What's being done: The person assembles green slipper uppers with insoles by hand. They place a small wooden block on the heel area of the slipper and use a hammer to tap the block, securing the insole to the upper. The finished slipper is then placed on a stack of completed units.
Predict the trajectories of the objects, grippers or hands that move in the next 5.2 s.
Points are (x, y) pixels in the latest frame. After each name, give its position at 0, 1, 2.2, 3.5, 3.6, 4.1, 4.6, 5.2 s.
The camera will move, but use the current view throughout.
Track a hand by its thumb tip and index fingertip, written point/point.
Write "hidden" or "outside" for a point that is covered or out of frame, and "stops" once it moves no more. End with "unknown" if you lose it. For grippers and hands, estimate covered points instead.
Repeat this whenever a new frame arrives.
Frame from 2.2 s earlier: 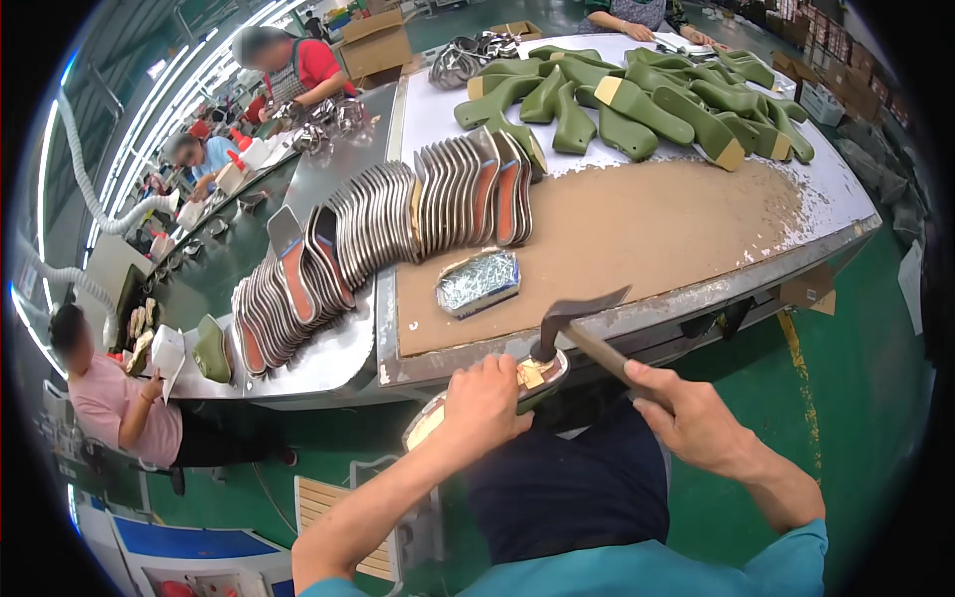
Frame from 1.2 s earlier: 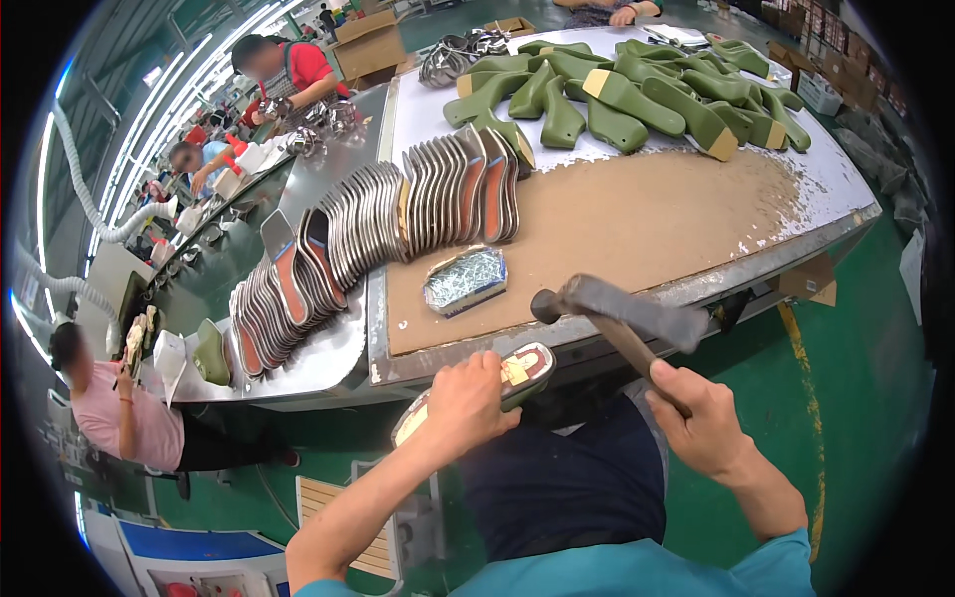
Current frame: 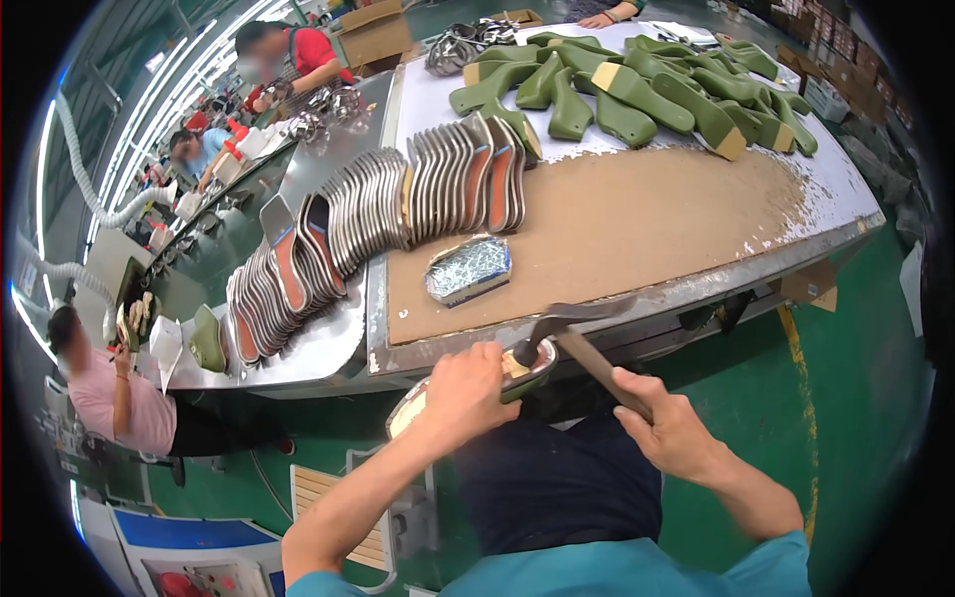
hammer with wooden handle: (589, 358) (671, 321) (659, 397) (594, 385) (604, 414) (649, 287) (643, 282) (664, 359)
green shoe last with attached insole: (472, 390) (500, 373) (502, 374) (489, 399) (487, 400) (493, 377) (500, 372) (461, 381)
left hand: (516, 403)/(491, 363) (511, 404)/(493, 346) (529, 392)/(534, 338) (512, 424)/(482, 369) (512, 423)/(485, 363) (514, 401)/(523, 332) (512, 401)/(521, 339) (453, 413)/(414, 353)
right hand: (627, 405)/(633, 359) (696, 374)/(674, 361) (647, 443)/(647, 458) (598, 423)/(616, 412) (604, 427)/(621, 415) (665, 336)/(674, 310) (662, 342)/(665, 305) (683, 397)/(658, 412)

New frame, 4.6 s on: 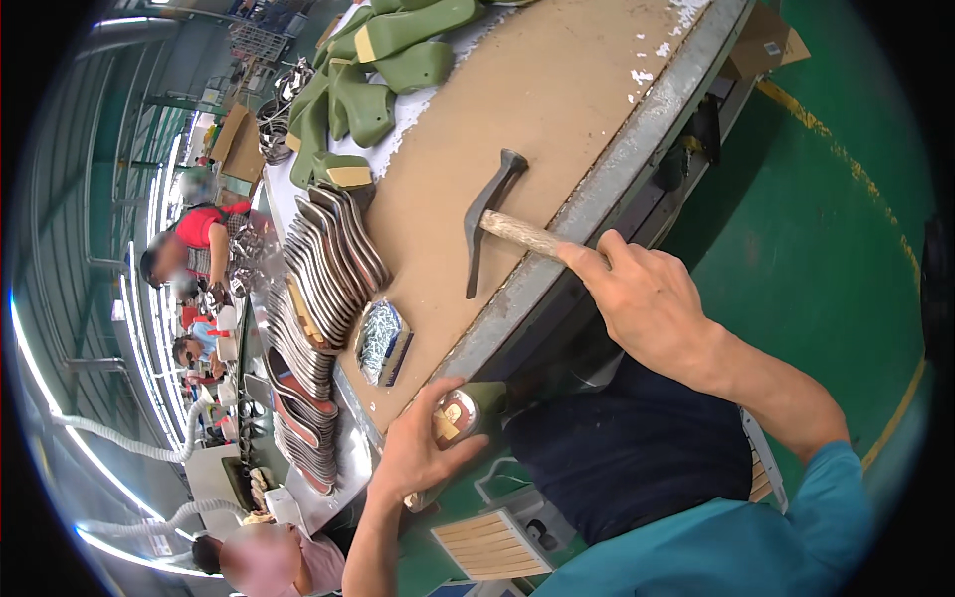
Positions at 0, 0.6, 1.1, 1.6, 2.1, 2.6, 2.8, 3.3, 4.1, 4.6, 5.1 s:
hammer with wooden handle: (530, 237) (621, 298) (759, 187) (623, 328) (610, 387) (433, 450) (437, 285) (521, 146) (517, 146) (478, 179) (487, 156)
green shoe last with attached insole: (452, 425) (443, 435) (443, 439) (445, 431) (447, 421) (430, 438) (416, 455) (262, 532) (289, 495) stops
left hand: (481, 442)/(456, 379) (443, 474)/(393, 437) (458, 474)/(403, 437) (460, 454)/(419, 415) (489, 425)/(471, 373) (498, 423)/(452, 387) (481, 427)/(432, 382) (264, 533)/(267, 541) (301, 485)/(293, 492) (319, 415)/(306, 415) (341, 447)/(313, 438)
right hand: (608, 282)/(574, 244) (669, 342)/(646, 374) (751, 273)/(730, 307) (643, 381)/(654, 397) (642, 426)/(658, 421) (551, 414)/(565, 385) (571, 240)/(563, 207) (604, 131)/(583, 102) (617, 127)/(603, 99) (586, 165)/(578, 144) (453, 91)/(445, 41)

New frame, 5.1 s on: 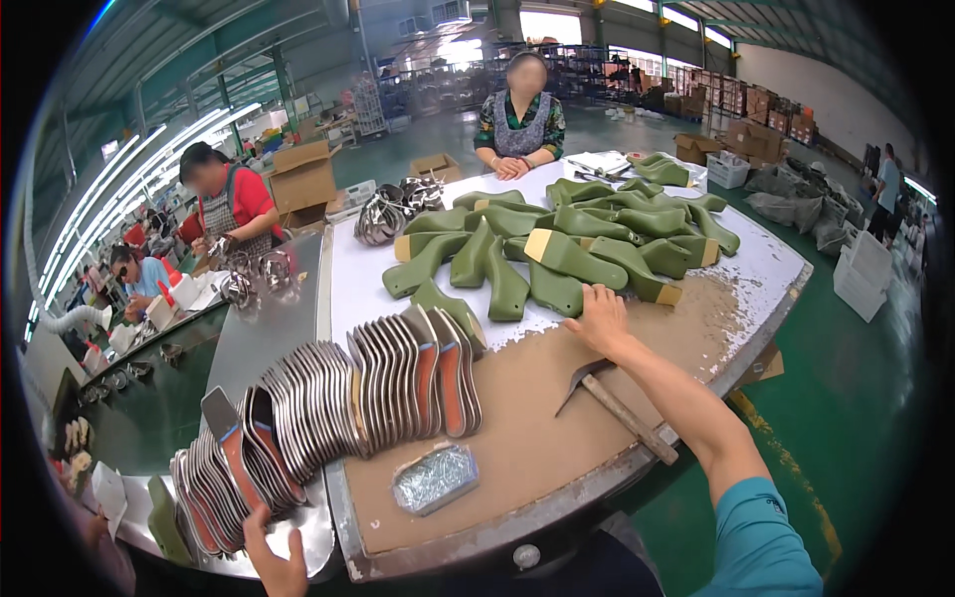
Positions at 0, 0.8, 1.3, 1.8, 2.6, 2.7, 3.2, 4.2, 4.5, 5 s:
green shoe last: (576, 260) (577, 284) (734, 409) (729, 526) hidden hidden hidden hidden hidden hidden
left hand: (292, 534)/(263, 506) (468, 407)/(444, 402) (441, 382)/(433, 380) (650, 480)/(639, 445) (674, 531)/(665, 495) (673, 532)/(662, 495) (658, 529)/(655, 498) (663, 504)/(654, 482) (673, 502)/(661, 487) (668, 501)/(655, 491)
right hand: (572, 323)/(591, 286) (612, 328)/(611, 289) (737, 440)/(695, 450) (723, 562)/(698, 561) (669, 539)/(637, 536) (661, 544)/(634, 543) (646, 583)/(638, 554) outside/(633, 556) (620, 594)/(625, 560) (640, 579)/(625, 564)

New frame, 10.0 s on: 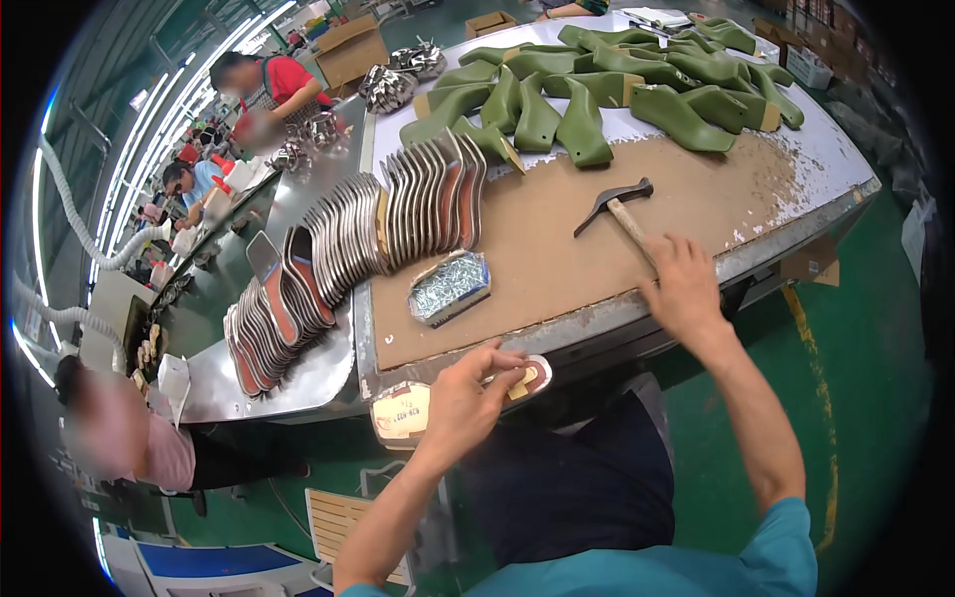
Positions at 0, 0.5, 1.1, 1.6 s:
hammer with wooden handle: (636, 234) (642, 279) (584, 361) (658, 327)
left hand: (512, 370)/(510, 364) (513, 374)/(513, 369) (524, 380)/(512, 377) (508, 412)/(492, 366)
right hand: (639, 284)/(646, 241) (675, 334)/(670, 293) (644, 415)/(629, 370) (674, 403)/(683, 346)

